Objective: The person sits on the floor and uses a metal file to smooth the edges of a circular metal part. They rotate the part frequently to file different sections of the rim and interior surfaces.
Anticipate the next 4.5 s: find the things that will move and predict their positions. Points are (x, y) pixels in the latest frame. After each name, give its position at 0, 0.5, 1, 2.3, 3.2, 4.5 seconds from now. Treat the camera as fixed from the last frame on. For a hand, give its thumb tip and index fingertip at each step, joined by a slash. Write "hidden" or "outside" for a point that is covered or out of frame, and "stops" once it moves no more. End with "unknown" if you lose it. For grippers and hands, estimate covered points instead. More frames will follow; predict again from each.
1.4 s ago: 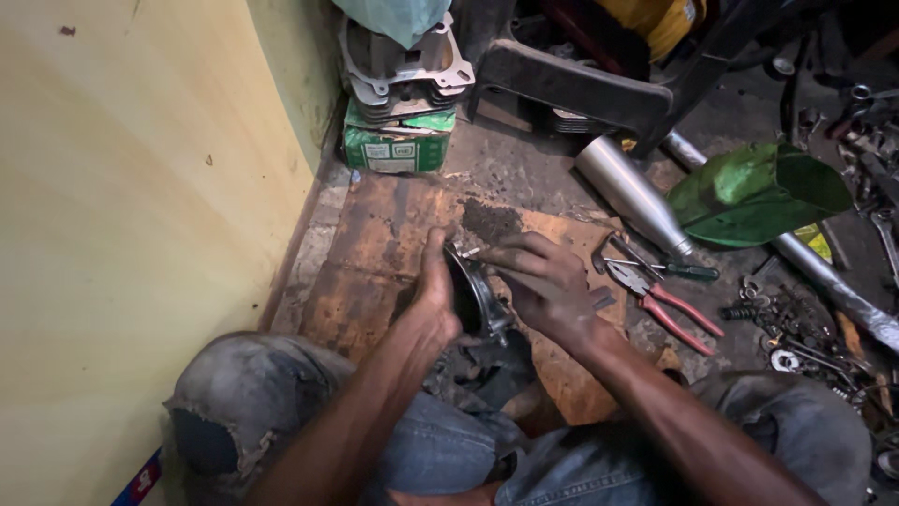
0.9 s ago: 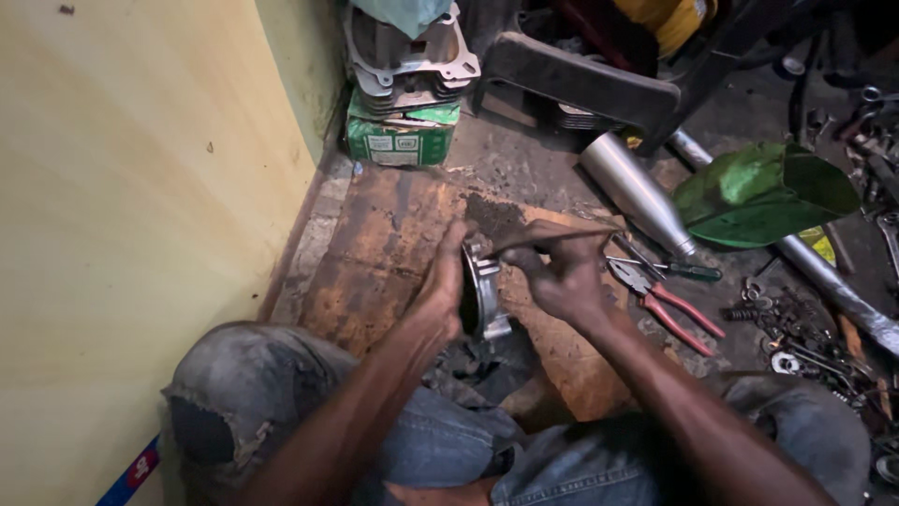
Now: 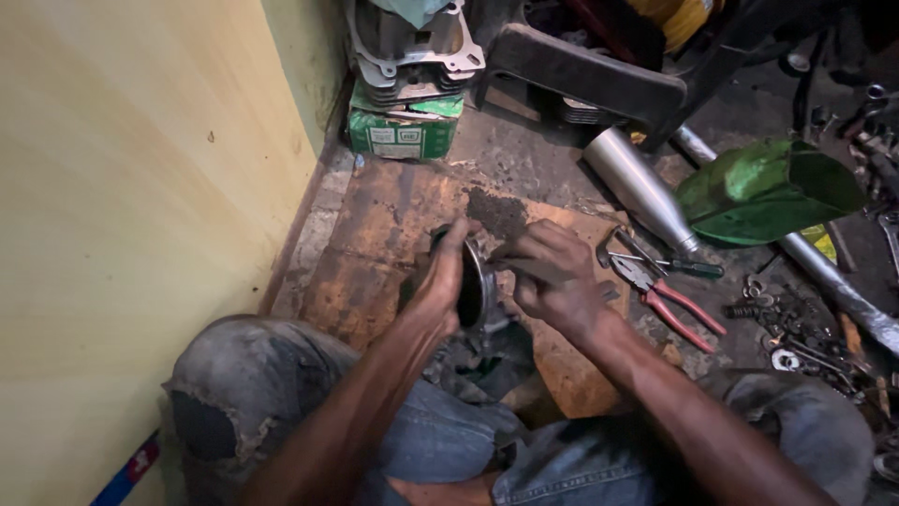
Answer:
circular metal housing: (464, 278) (439, 265) (446, 257) (431, 254) (435, 253) (451, 264)
flat metal file: (541, 263) (549, 242) (551, 246) (573, 227) (547, 270) (534, 271)
left hand: (464, 218)/(483, 231) (448, 208)/(448, 231) (468, 212)/(405, 209) (452, 209)/(371, 225) (448, 208)/(398, 215) (463, 216)/(408, 231)
right hand: (523, 268)/(498, 254) (517, 243)/(505, 240) (516, 257)/(502, 254) (528, 233)/(520, 227) (518, 267)/(489, 267) (506, 286)/(497, 262)

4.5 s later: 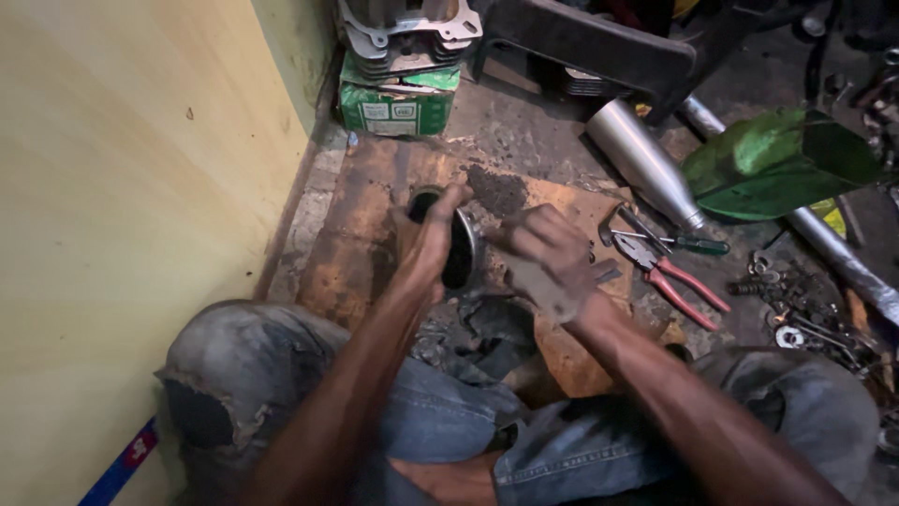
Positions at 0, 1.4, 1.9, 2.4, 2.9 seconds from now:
circular metal housing: (449, 243) (456, 256) (458, 258) (478, 247) (464, 243)
flat metal file: (534, 249) (541, 228) (535, 211) (564, 186) (546, 212)
left hand: (461, 193)/(404, 210) (456, 190)/(477, 215) (457, 189)/(477, 215) (471, 179)/(506, 216) (461, 186)/(474, 200)
right hand: (506, 265)/(496, 240) (506, 236)/(501, 222) (526, 233)/(517, 221) (522, 212)/(519, 201) (513, 233)/(509, 229)

